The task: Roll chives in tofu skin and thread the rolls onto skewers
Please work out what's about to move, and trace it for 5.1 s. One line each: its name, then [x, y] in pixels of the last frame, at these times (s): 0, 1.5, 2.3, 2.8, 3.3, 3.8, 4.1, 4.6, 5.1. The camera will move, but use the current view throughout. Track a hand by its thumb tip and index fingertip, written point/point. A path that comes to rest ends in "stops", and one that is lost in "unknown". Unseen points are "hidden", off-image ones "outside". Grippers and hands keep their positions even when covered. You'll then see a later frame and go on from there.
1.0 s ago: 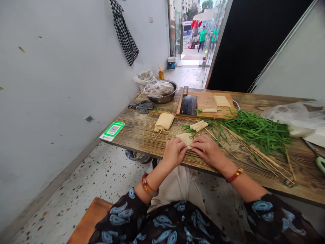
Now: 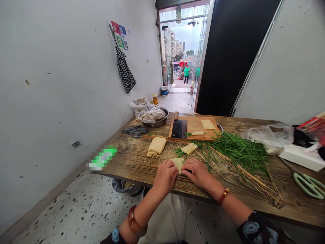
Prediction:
left hand: [178, 172]/[177, 175] [179, 170]/[177, 172] [179, 168]/[177, 171] [180, 169]/[179, 169] [180, 169]/[178, 171] stops
right hand: [182, 172]/[182, 174] [183, 171]/[182, 171] [183, 169]/[181, 167] [184, 165]/[183, 166] [190, 165]/[191, 166] [188, 161]/[186, 161] [187, 163]/[186, 165] [216, 150]/[214, 152] [209, 151]/[212, 152]

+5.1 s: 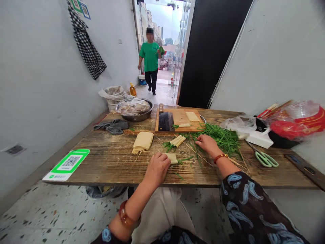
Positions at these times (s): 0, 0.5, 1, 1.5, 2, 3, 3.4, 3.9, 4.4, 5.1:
small pinch of chives: [197, 145] [195, 146] [169, 158] [175, 159] hidden hidden hidden hidden hidden hidden
right hand: [196, 142]/[198, 142] [194, 142]/[195, 144] [173, 159]/[173, 160] [177, 154]/[173, 156] [174, 163]/[171, 163] [172, 163]/[173, 163] [173, 161]/[174, 162] [173, 160]/[174, 162] [173, 162]/[172, 162] [173, 157]/[173, 159]

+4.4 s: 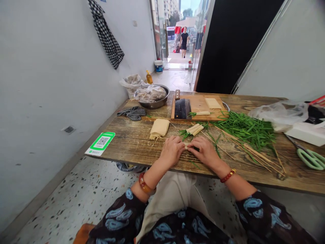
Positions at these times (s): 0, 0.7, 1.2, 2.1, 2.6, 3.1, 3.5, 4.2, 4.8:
tofu skin wrapper with chives: [186, 146] [186, 145] [187, 144] [187, 142] [188, 140] [188, 134] [188, 116] [187, 119] [191, 122]
left hand: [187, 148]/[183, 150] [186, 145]/[184, 147] [186, 147]/[184, 147] [188, 145]/[186, 144] [188, 142]/[186, 144] [190, 137]/[189, 136] [192, 117]/[188, 118] [189, 120]/[188, 120] [192, 123]/[193, 121]
right hand: [188, 149]/[188, 149] [188, 145]/[188, 146] [189, 143]/[189, 146] [189, 143]/[188, 143] [190, 142]/[188, 141] [193, 134]/[189, 133] [206, 121]/[204, 123] [204, 114]/[200, 113] [196, 121]/[194, 119]

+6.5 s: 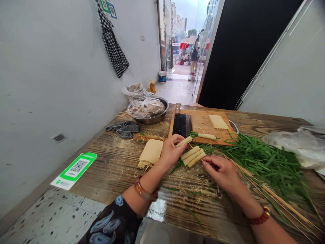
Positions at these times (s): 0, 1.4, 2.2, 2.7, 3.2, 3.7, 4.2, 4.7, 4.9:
tofu skin wrapper with chives: [184, 142] [188, 144] [189, 151] [187, 151] [189, 150] [191, 150] [193, 153] [192, 162] [192, 160]
skewer of tofu skin rolls: [193, 157] [196, 156] [195, 156] [192, 157] [192, 157] [194, 155] [196, 158] [195, 168] [195, 167]
bare bamboo skewer: hidden hidden hidden hidden hidden hidden [246, 164] [249, 169] [262, 177]
left hand: [187, 144]/[186, 143] [190, 147]/[191, 146] [194, 149]/[195, 148] [195, 151]/[197, 153] unknown
right hand: [205, 163]/[200, 165] [205, 161]/[203, 166] [205, 161]/[203, 164] [205, 162]/[202, 162] [204, 162]/[201, 163] [204, 158]/[203, 159] [256, 176]/[250, 175] [262, 179]/[258, 179] [276, 184]/[262, 174]

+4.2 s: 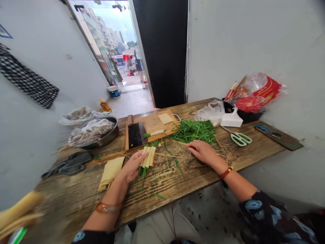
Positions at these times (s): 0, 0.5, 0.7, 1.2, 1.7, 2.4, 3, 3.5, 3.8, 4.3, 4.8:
tofu skin wrapper with chives: [144, 155] [144, 162] [146, 160] [150, 159] [149, 160] [150, 160] [148, 158] stops
skewer of tofu skin rolls: [149, 157] [149, 166] [151, 164] [154, 162] [154, 163] [155, 163] [151, 163] stops
bare bamboo skewer: [183, 143] [188, 145] [190, 146] [177, 170] [176, 170] [177, 187] [184, 190] stops
left hand: [151, 153]/[153, 153] [152, 162]/[151, 162] [153, 160]/[150, 162] [153, 166]/[148, 156] [145, 167]/[146, 166] [149, 174]/[148, 167] [146, 167]/[147, 165] [145, 166]/[149, 165] [146, 167]/[148, 166] [148, 166]/[148, 167] [149, 167]/[148, 167]
right hand: [189, 148]/[187, 149] [195, 147]/[195, 149] [196, 147]/[190, 145] [183, 173]/[176, 171] [179, 176]/[174, 174] [164, 169]/[160, 171] [151, 161]/[149, 163] [149, 162]/[151, 163] [149, 163]/[151, 164] [152, 165]/[151, 165] [152, 167]/[152, 169]

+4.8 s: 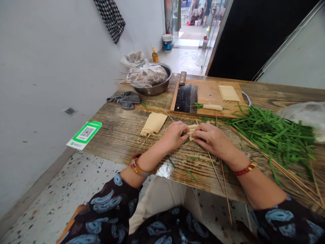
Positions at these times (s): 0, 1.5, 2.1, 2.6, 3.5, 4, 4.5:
tofu skin wrapper with chives: [191, 127] [193, 127] [197, 127] [197, 126] [195, 132] stops
bare bamboo skewer: [225, 188] [225, 188] [225, 188] [225, 188] [233, 157] [231, 153] [229, 148]
left hand: [188, 136]/[188, 135] [190, 137]/[190, 134] [191, 138]/[190, 133] [191, 137]/[193, 129] [189, 143]/[190, 136] stops
right hand: [194, 139]/[192, 140] [192, 139]/[188, 126] [208, 137]/[212, 137] [201, 149]/[204, 151] [235, 160]/[231, 153] [234, 161]/[232, 155] [235, 152]/[236, 157]

